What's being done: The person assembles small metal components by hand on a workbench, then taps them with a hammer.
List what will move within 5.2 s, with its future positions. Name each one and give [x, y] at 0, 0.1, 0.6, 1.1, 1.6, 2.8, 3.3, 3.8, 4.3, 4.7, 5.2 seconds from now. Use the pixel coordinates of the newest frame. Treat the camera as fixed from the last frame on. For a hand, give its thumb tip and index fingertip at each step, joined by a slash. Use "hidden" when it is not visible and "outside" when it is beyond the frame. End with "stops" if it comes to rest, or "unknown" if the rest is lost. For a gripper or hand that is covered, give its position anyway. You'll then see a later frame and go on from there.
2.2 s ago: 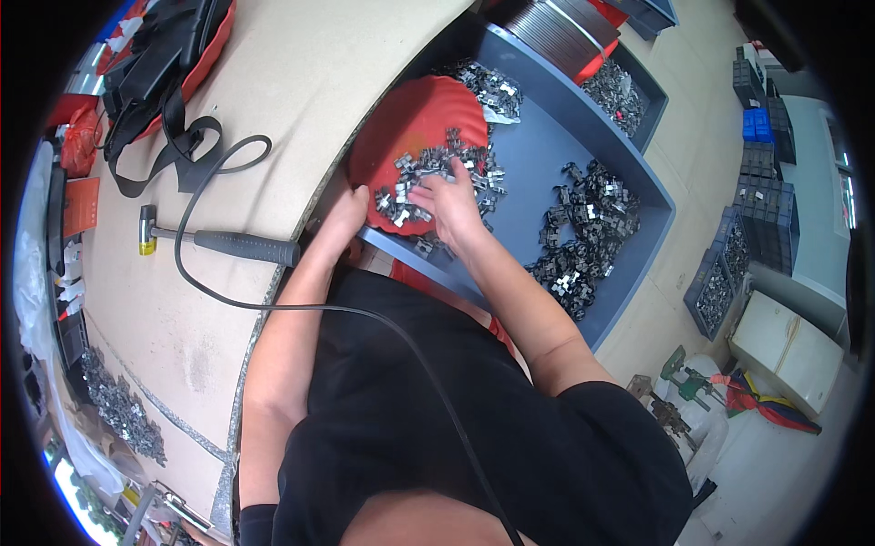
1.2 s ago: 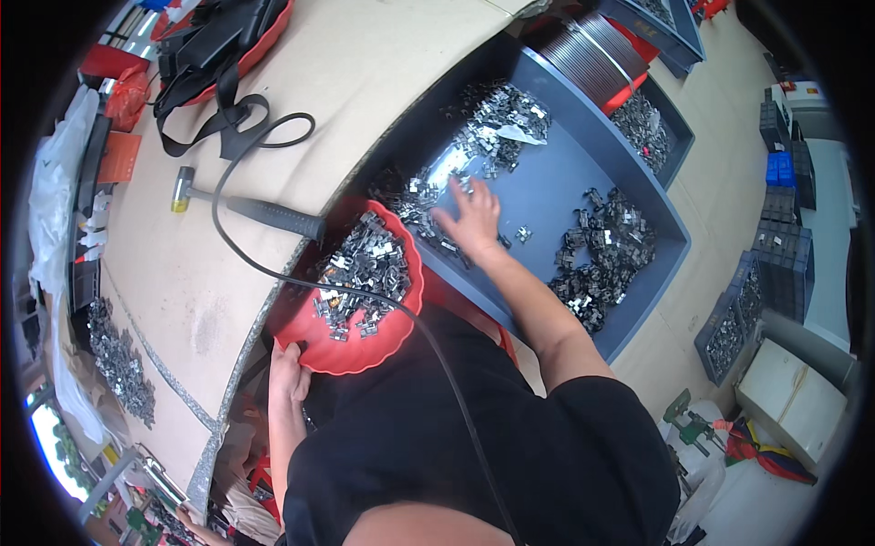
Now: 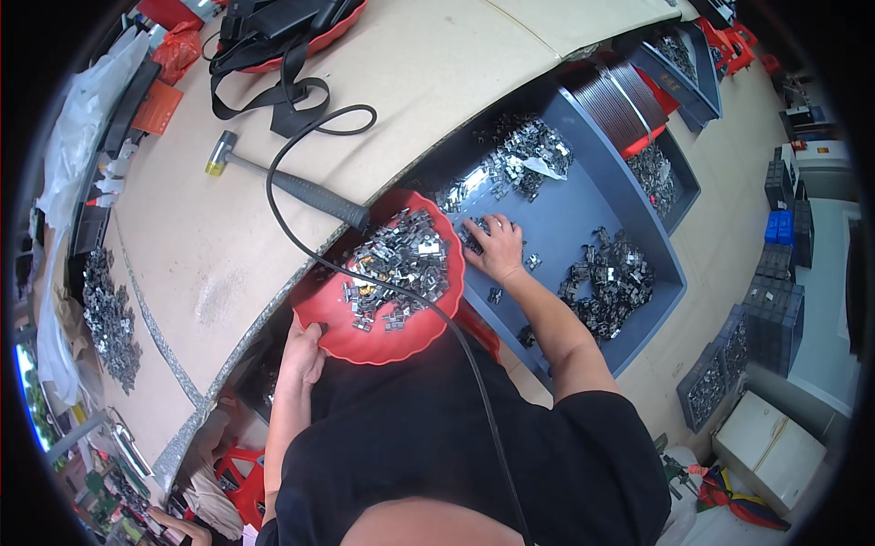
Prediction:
red scalloped plastic bowl: [383, 284] [387, 280] [411, 269] [379, 305] [333, 331] [262, 435] [141, 307] [112, 273] [108, 269] [101, 274] [96, 297]
batch of shiny metal hinge pieces: [396, 268] [401, 265] [426, 259] [373, 290] [333, 324] [264, 433] [138, 342] [136, 317] [172, 330] stops
handful of metal pieces: [474, 235] [478, 227] [541, 210] hidden hidden hidden hidden hidden hidden hidden hidden
handful of metal pieces: hidden hidden hidden hidden hidden [425, 291] [122, 266] hidden hidden hidden hidden
left hand: [323, 329]/[318, 296] [329, 325]/[323, 291] [360, 311]/[355, 273] [340, 352]/[335, 312] [306, 385]/[297, 360] [276, 490]/[263, 473] [162, 373]/[139, 360] [154, 343]/[129, 348] [154, 340]/[122, 358] [137, 346]/[113, 363] [139, 369]/[121, 373]
right hand: [471, 250]/[469, 224] [476, 241]/[480, 214] [521, 216]/[532, 194] [394, 342]/[365, 311] [513, 236]/[538, 211] [406, 258]/[402, 277] [112, 283]/[116, 271] [138, 256]/[133, 247] [162, 193]/[165, 189] [156, 188]/[160, 185] [149, 229]/[155, 222]

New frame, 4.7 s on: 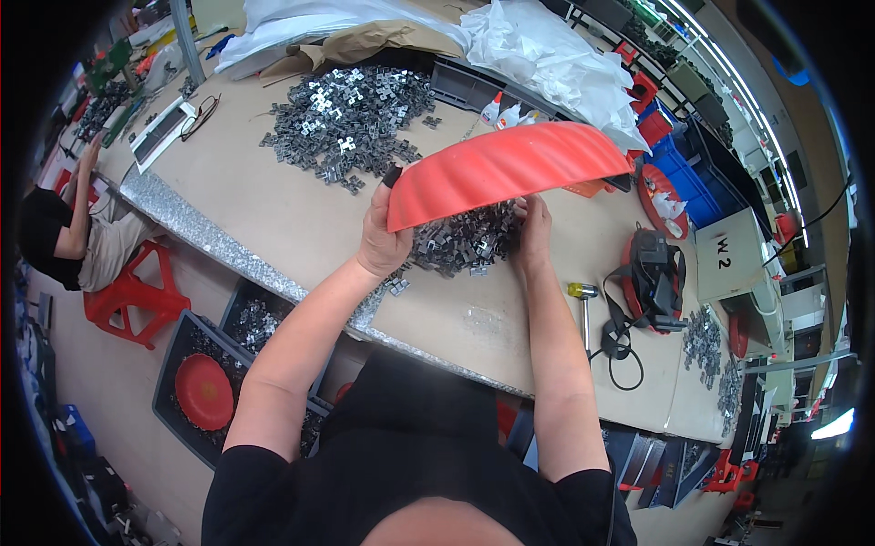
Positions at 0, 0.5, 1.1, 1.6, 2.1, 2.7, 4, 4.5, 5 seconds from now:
red scalloped plastic bowl: [503, 167] [446, 128] [223, 171] [233, 161] stops
small heap of dark metal plates: hidden hidden hidden hidden hidden [449, 155] [510, 195] [508, 195] [516, 193]
left hand: [405, 205]/[401, 176] [359, 195]/[351, 164] [223, 212]/[216, 203] [307, 233]/[298, 217] [362, 150]/[333, 135] [424, 144]/[410, 121] [481, 155]/[476, 135] [496, 163]/[490, 147] [479, 198]/[485, 165]
right hand: [533, 198]/[525, 191] [489, 187]/[484, 183] [474, 202]/[471, 187] [444, 216]/[436, 202] [435, 146]/[441, 127] [476, 138]/[481, 130] [541, 165]/[542, 163] [524, 166]/[529, 158] [532, 206]/[546, 188]

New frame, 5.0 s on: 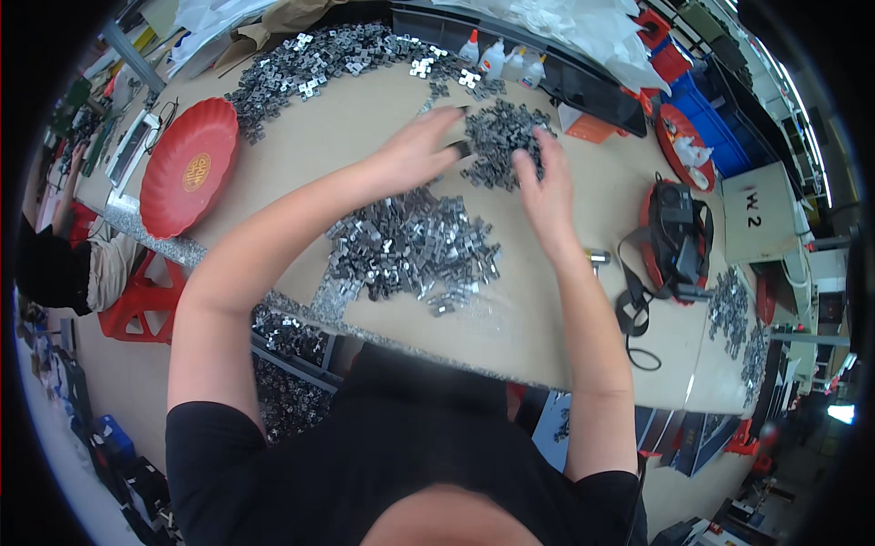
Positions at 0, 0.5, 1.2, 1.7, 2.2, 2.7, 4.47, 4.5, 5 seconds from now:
batch of shiny metal hinge pieces: [410, 248] [390, 229] [399, 217] [393, 242] [380, 215] stops
small heap of dark metal plates: [503, 142] [511, 144] [511, 144] [511, 144] [518, 147] [527, 159] [531, 187] stops
cross-shaped metal plate: hidden hidden hidden hidden hidden hidden [538, 239] [537, 238] [513, 255]
left hand: [454, 155]/[459, 113] [367, 274]/[361, 206] [356, 225]/[355, 193] [436, 201]/[443, 181] [489, 108]/[478, 95] [523, 117]/[517, 108] [454, 229]/[453, 224] [455, 229]/[452, 225] [507, 236]/[501, 232]
right hand: [521, 157]/[539, 133] [400, 278]/[421, 201] [555, 205]/[556, 194] [538, 195]/[549, 175] [569, 164]/[578, 149] [565, 155]/[556, 131] [547, 244]/[547, 232] [546, 244]/[546, 232] [524, 261]/[528, 251]

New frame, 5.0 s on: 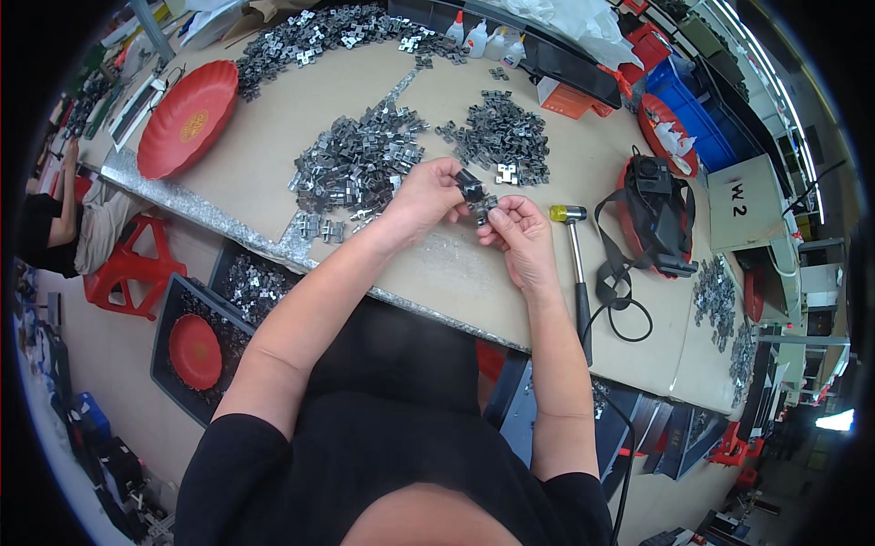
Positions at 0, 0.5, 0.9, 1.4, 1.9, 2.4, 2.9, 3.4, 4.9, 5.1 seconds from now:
cross-shaped metal plate: [484, 209] [483, 212] [485, 208] [478, 205] [479, 208] [480, 207] [482, 201] [501, 213] [508, 240] [508, 240]
small metal hinge piece: [469, 191] [472, 198] [469, 199] [464, 189] [468, 198] [468, 198] [469, 197] [493, 221] hidden hidden
left hand: [478, 191]/[473, 188] [484, 200]/[479, 197] [478, 205]/[483, 195] [464, 198]/[477, 189] [463, 205]/[482, 195] [468, 208]/[485, 197] [466, 207]/[489, 192] [487, 224]/[497, 196] [331, 190]/[336, 161] [289, 241]/[286, 211]
right hand: [495, 214]/[499, 206] [492, 218]/[488, 200] [496, 216]/[493, 200] [489, 218]/[489, 203] [490, 216]/[488, 207] [492, 216]/[490, 210] [495, 209]/[492, 204] [515, 221]/[511, 219] [499, 185]/[521, 177] [509, 181]/[522, 176]

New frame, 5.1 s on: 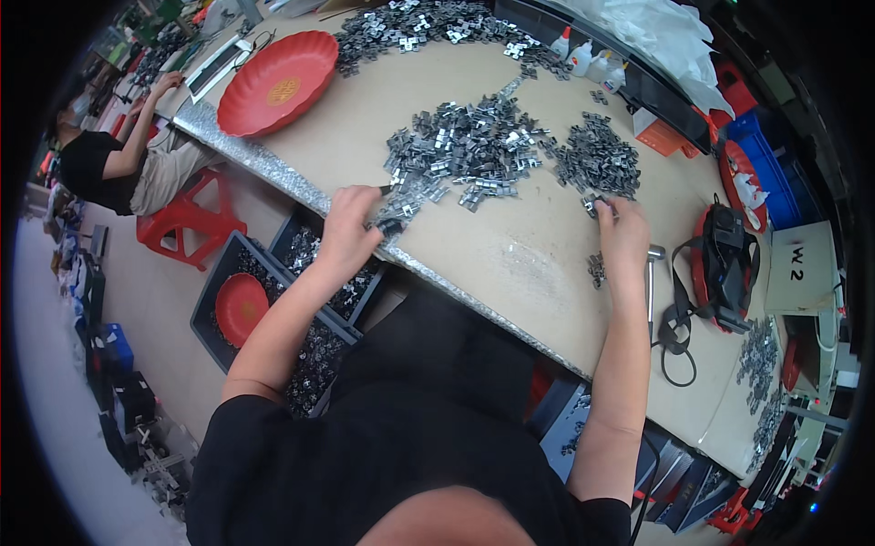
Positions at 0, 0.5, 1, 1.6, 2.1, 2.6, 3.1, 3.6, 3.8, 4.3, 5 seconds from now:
cross-shaped metal plate: [595, 205] [569, 238] [596, 236] [579, 210] [604, 218] [594, 215] [584, 218] [579, 223] [577, 226] [581, 226] [575, 234]
small metal hinge piece: [388, 225] [467, 209] [570, 228] [541, 194] [566, 208] [590, 222] [572, 212] [566, 219] [564, 222] [566, 235] [564, 245]
left hand: [376, 223]/[379, 192] [476, 228]/[486, 204] [573, 236]/[587, 242] [550, 197]/[556, 201] [587, 223]/[605, 215] [583, 218]/[598, 216] [570, 207]/[578, 215] [566, 210]/[573, 217] [563, 217]/[571, 222] [566, 238]/[583, 225] [551, 247]/[563, 239]
right hand: [600, 209]/[611, 206] [573, 236]/[566, 229] [585, 241]/[580, 225] [567, 215]/[570, 204] [616, 243]/[621, 230] [603, 230]/[604, 223] [584, 238]/[592, 219] [581, 234]/[588, 215] [577, 236]/[581, 223] [585, 240]/[581, 235] [585, 244]/[582, 237]

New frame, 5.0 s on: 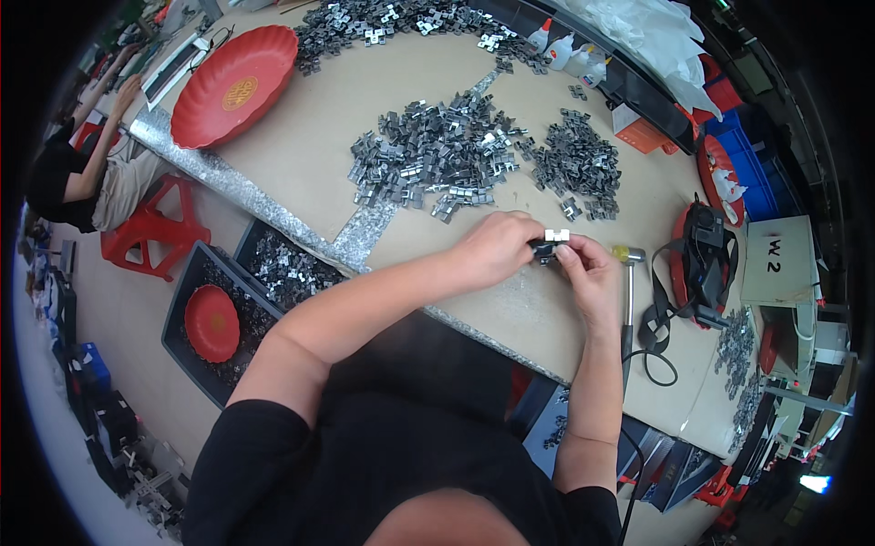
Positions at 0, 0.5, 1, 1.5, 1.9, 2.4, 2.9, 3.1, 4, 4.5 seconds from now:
cross-shaped metal plate: [554, 240] [557, 258] stops
small metal hinge piece: hidden [438, 242] [533, 190] [553, 183] [536, 172] [556, 195] [541, 185] [552, 197] [548, 197] [552, 206]
cross-shaped metal plate: hidden hidden hidden hidden [586, 196] [593, 218] [559, 207] stops
left hand: [527, 253]/[539, 243] [421, 235]/[448, 214] [528, 207]/[542, 191] [540, 192]/[554, 178] [533, 186]/[547, 171] [555, 199]/[567, 187] [534, 188]/[548, 183] [552, 196]/[561, 197] [552, 198]/[563, 198] [557, 207]/[565, 200]
right hand: [563, 248]/[559, 240] [586, 209]/[591, 205] [548, 211]/[558, 200] [617, 219]/[618, 219] [579, 200]/[589, 199] [593, 224]/[604, 218] [572, 212]/[572, 199] [572, 219]/[577, 198] [573, 212]/[569, 200] [573, 210]/[566, 211]

